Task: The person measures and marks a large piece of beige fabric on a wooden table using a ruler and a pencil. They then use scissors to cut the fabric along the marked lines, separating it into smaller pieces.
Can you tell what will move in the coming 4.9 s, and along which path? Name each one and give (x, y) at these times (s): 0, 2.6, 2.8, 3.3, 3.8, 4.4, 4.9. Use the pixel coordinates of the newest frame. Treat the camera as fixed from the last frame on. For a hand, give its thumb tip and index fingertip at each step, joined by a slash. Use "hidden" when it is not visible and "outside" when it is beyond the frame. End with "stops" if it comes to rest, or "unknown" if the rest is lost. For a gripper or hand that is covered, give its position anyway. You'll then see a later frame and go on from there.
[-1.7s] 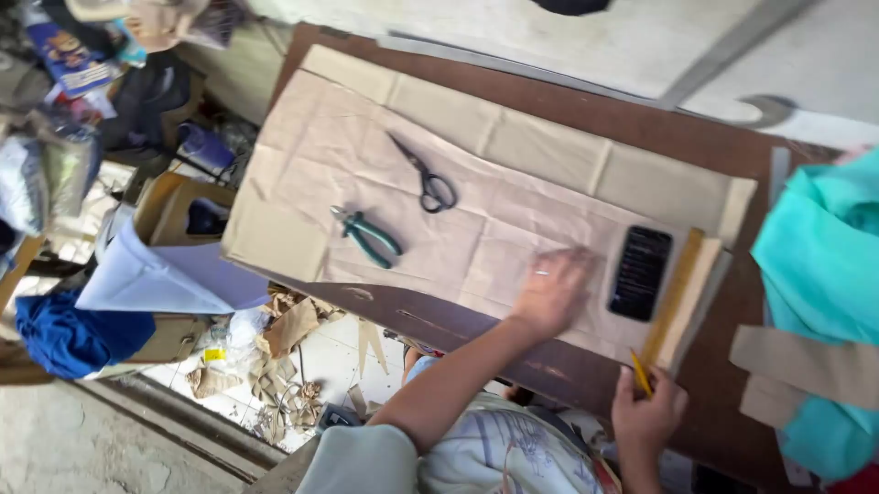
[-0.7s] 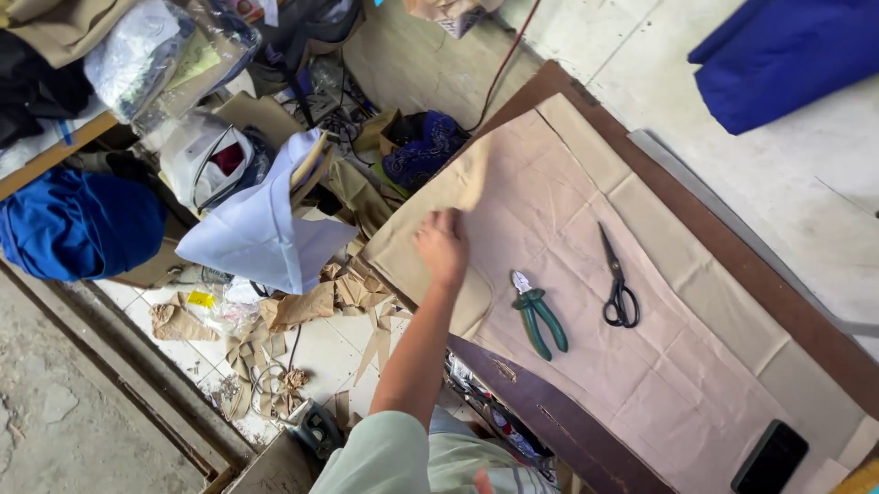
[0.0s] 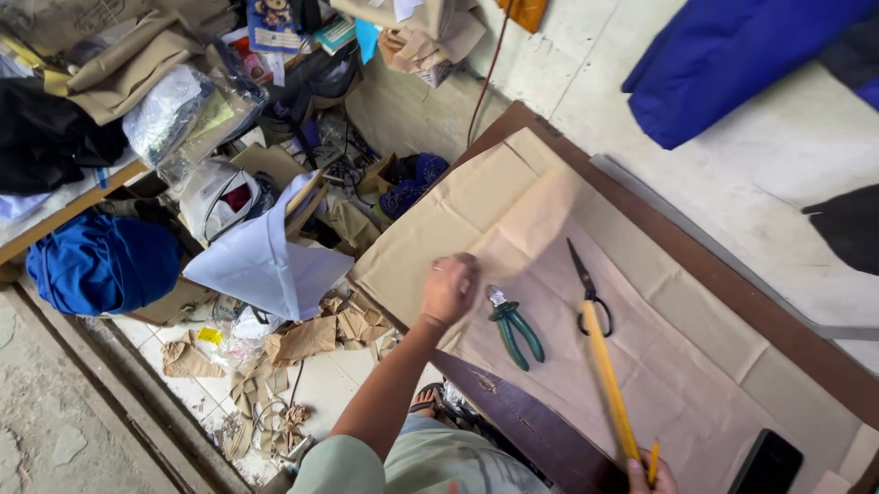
brown paper pattern: (611, 350) (574, 314) (574, 314) (552, 297) (553, 289) (554, 296) (555, 303)
wooden ruler: (611, 384) (520, 209) (517, 209) (512, 205) stops
yellow pencil: (654, 464) (754, 395) (709, 322) (571, 217) (545, 191) (561, 205) (574, 209)
black smartphone: (768, 465) (766, 382) (744, 332) (737, 325) stops
left hand: (475, 271)/(475, 276) (537, 224)/(492, 179) (533, 224)/(489, 178) (528, 228)/(490, 181) (528, 226)/(490, 182) (530, 228)/(492, 182) (518, 222)/(485, 185)
right hand: (633, 460)/(633, 450) (733, 381)/(780, 395) (696, 320)/(721, 308) (566, 235)/(579, 223) (537, 195)/(531, 189) (555, 206)/(542, 203) (569, 211)/(557, 205)

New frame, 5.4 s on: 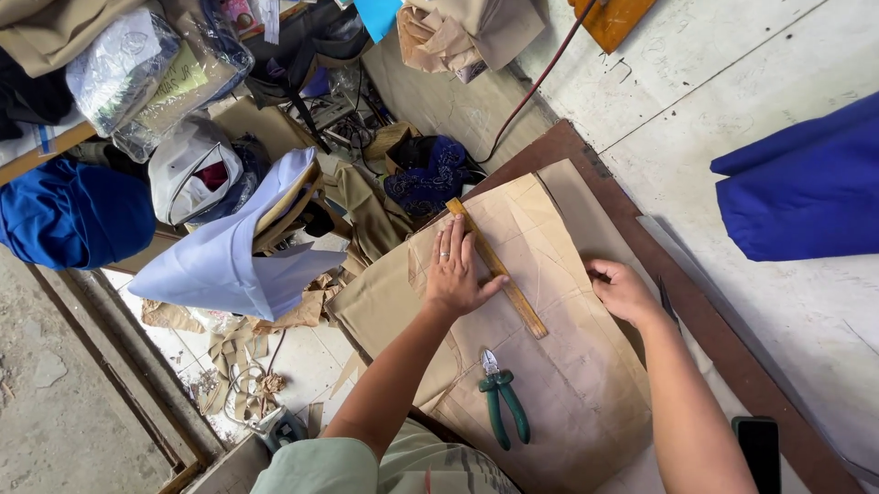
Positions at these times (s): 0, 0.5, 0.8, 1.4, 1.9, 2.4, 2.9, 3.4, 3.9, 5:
brown paper pattern: (556, 370) (559, 370) (562, 369) (565, 375) (569, 409) stops
wooden ruler: (497, 268) (491, 268) (493, 267) (494, 265) (495, 264) (498, 269) (489, 263) (479, 256) (480, 269) (478, 288)
yellow pencil: hidden hidden hidden hidden hidden (494, 207) (507, 393) (522, 309) (504, 318) (443, 323)
green-handled pliers: (501, 394) (501, 394) (501, 394) (501, 394) (501, 394) (501, 394) (511, 376) (571, 299) stops
left hand: (508, 285)/(472, 237) (505, 282)/(470, 228) (507, 283)/(469, 230) (508, 279)/(471, 227) (507, 277)/(470, 226) (507, 281)/(473, 229) (507, 279)/(475, 229) (502, 280)/(464, 236) (457, 234)/(466, 235) (459, 244)/(463, 247)
right hand: (588, 282)/(572, 273) (576, 256)/(571, 256) (573, 241)/(562, 242) (564, 234)/(553, 236) (519, 197)/(514, 207) (515, 227)/(513, 220) (503, 400)/(539, 380) (526, 323)/(552, 306) (505, 337)/(518, 321) (441, 358)/(451, 335)

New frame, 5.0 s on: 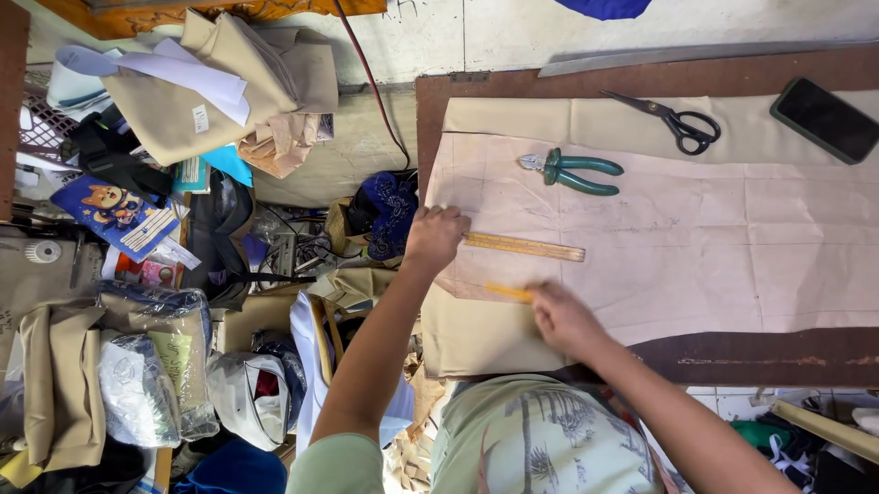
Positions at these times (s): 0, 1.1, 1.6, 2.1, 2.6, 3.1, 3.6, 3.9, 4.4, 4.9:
brown paper pattern: (673, 247) (673, 247) (673, 247) (673, 247) (673, 247) (665, 252) (666, 251) (658, 251) (667, 245) (719, 235)
wooden ruler: (505, 243) (501, 248) (502, 247) (547, 236) stops
yellow pencil: (511, 292) hidden (582, 325) (719, 315) (743, 288) (765, 268) (748, 264) (738, 282) (749, 284) (751, 255)
left hand: (458, 233)/(463, 232) (459, 230)/(466, 231) (455, 253)/(462, 238) unknown
right hand: (538, 315)/(525, 293) (404, 305)/(403, 311) (583, 354)/(577, 355) (719, 328)/(723, 340) (761, 303)/(754, 302) (780, 280)/(780, 281) (763, 277)/(764, 277) (750, 293)/(749, 295) (762, 296)/(762, 299) (762, 266)/(750, 261)

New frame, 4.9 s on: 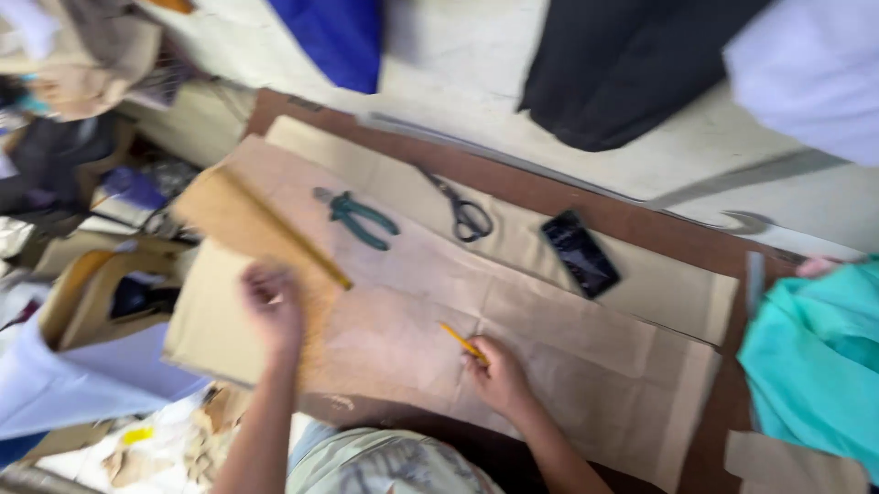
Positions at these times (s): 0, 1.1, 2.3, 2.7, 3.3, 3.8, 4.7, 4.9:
brown paper pattern: (439, 316) (456, 294) (471, 323) (552, 364) (576, 360) (589, 322) stops
yellow pencil: (464, 344) (357, 212) (291, 295) (427, 463) outside (392, 309) (369, 283) (370, 282)
green-handled pliers: (356, 217) (363, 212) (308, 236) stops
left hand: (279, 278)/(265, 270) (312, 266)/(290, 229) (341, 311)/(366, 280) (432, 416)/(472, 390) (519, 406)/(535, 379) (352, 329)/(337, 312) (353, 298)/(300, 256) (353, 298)/(301, 256)
right hand: (465, 357)/(464, 351) (354, 244)/(381, 211) (289, 317)/(303, 298) (427, 475)/(429, 479) outside (382, 300)/(374, 302) (352, 282)/(347, 282) (355, 281)/(349, 281)

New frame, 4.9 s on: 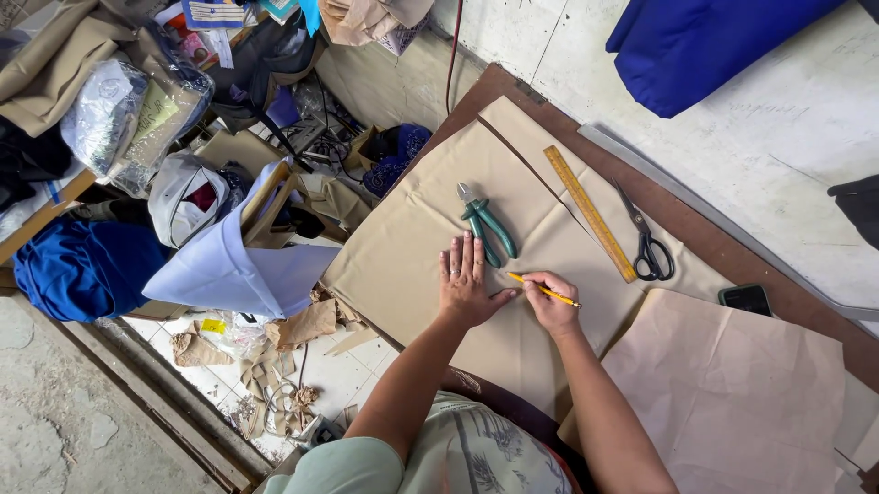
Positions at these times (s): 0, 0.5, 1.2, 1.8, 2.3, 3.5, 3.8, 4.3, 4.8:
brown paper pattern: (725, 398) (725, 398) (725, 398) (725, 398) (725, 398) (725, 398) (725, 398) (712, 412) (644, 394)
yellow pencil: (543, 290) (546, 289) (550, 286) (563, 294) (512, 321) (598, 359) outside (706, 476) outside
left hand: (517, 297)/(478, 240) (516, 297)/(477, 240) (515, 297)/(478, 240) (514, 294)/(478, 239) (485, 327)/(465, 270) (488, 328)/(465, 271) (601, 418)/(610, 356) (679, 468)/(699, 409) (516, 330)/(522, 324)
right hand: (527, 283)/(521, 281) (529, 280)/(525, 278) (535, 276)/(530, 273) (550, 282)/(550, 276) (496, 314)/(495, 310) (590, 346)/(585, 327) outside (693, 450)/(708, 455) outside

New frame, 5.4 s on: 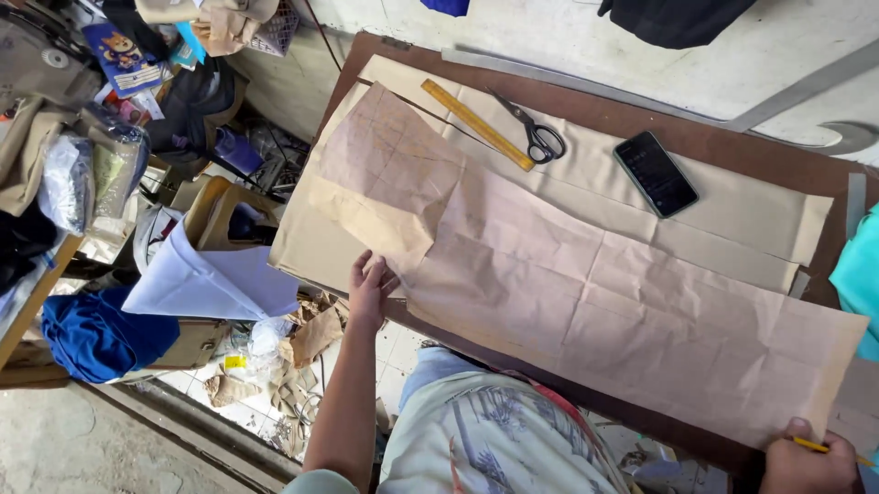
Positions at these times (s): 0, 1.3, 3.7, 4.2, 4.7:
brown paper pattern: (563, 274) (575, 326) outside stops
yellow pencil: (810, 445) hidden (758, 249) (729, 206) (729, 206)
black smartphone: (655, 174) (655, 174) (655, 174) (678, 141) (628, 112)
left hand: (380, 258)/(371, 252) (386, 232)/(381, 224) unknown
right hand: (804, 420)/(812, 436) outside (761, 241)/(759, 227) (619, 184)/(624, 162) (531, 146)/(536, 139)

